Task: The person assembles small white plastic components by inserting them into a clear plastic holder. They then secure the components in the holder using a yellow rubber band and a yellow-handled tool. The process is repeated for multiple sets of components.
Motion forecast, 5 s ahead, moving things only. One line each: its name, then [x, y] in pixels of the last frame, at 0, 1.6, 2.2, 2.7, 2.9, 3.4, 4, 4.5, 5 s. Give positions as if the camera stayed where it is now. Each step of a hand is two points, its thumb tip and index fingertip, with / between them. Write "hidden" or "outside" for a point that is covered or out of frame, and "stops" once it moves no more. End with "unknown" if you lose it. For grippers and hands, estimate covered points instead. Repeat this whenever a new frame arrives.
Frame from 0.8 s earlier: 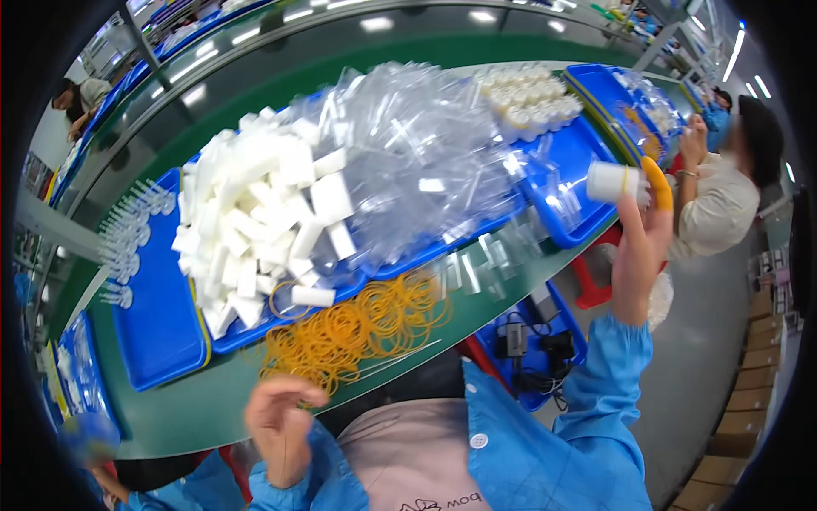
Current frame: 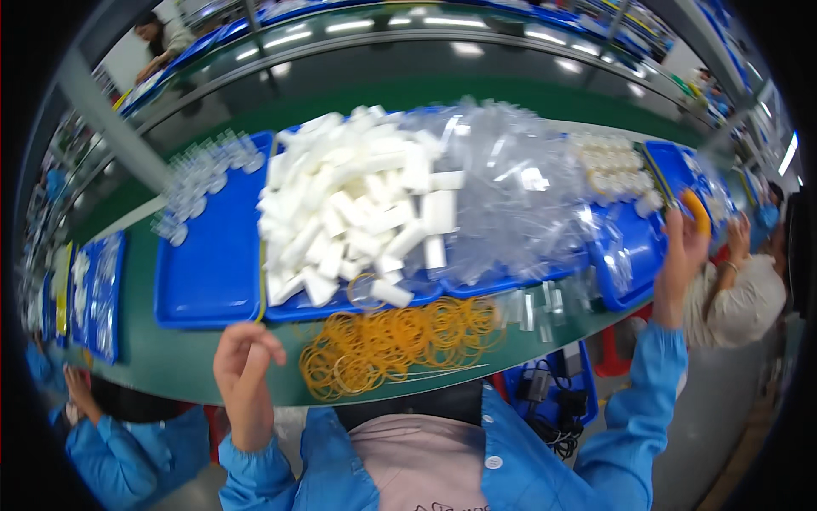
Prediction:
clear pronged plastic holder: hidden [273, 376] [361, 426] [365, 427] [376, 425] [348, 394] [381, 416] [377, 411] [356, 388]
white plastic component: [392, 294] [403, 334] [411, 363] [388, 419] [389, 425] [362, 378] [401, 409] [394, 418] [381, 376]
white plastic component: hidden hidden hidden hidden hidden [422, 254] [432, 354] [394, 410] [370, 368]
left hand: [259, 341]/[261, 328] [267, 376]/[252, 368] [357, 439]/[344, 430] [366, 438]/[352, 427] [370, 437]/[364, 420] [346, 410]/[336, 392] [373, 430]/[376, 427] [376, 420]/[370, 400] [352, 399]/[348, 380]
right hand: [676, 214]/[687, 199] [413, 339]/[405, 310] [426, 351]/[418, 334] [409, 404]/[404, 387] [410, 410]/[397, 390] [446, 258]/[432, 241] [443, 341]/[437, 334] [404, 402]/[397, 384] [418, 238]/[405, 209]

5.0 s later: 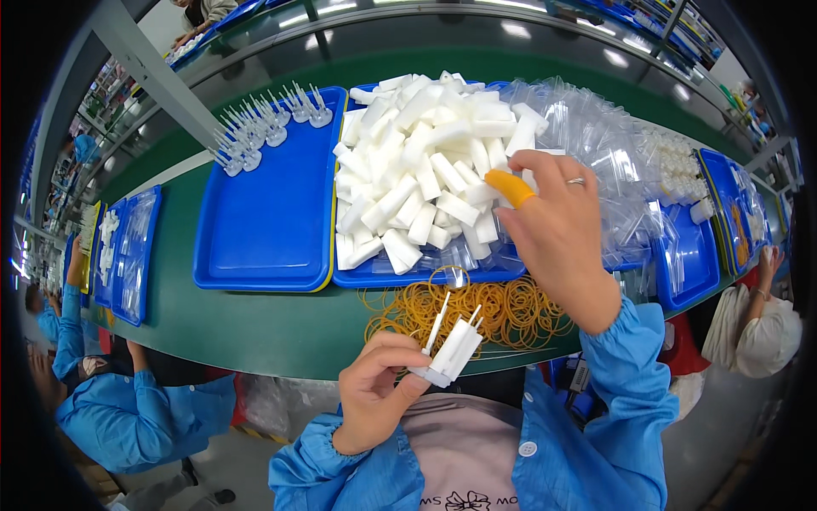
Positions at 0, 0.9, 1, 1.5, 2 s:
clear pronged plastic holder: [434, 367] [420, 359] [420, 360] [462, 390] [474, 390]
white plastic component: [463, 355] [445, 344] [446, 343] [489, 379] [499, 379]
white plastic component: [451, 346] [431, 335] [432, 335] [479, 370] [487, 371]
white plastic component: [484, 193] [503, 279] [501, 278] [535, 309] [528, 323]
left hand: [428, 379]/[426, 358] [409, 368]/[409, 350] [408, 368]/[408, 350] [450, 404]/[468, 392] [457, 404]/[478, 398]
right hand: [513, 212]/[505, 181] [497, 294]/[518, 279] [495, 292]/[512, 273] [556, 285]/[544, 270] [542, 296]/[531, 269]

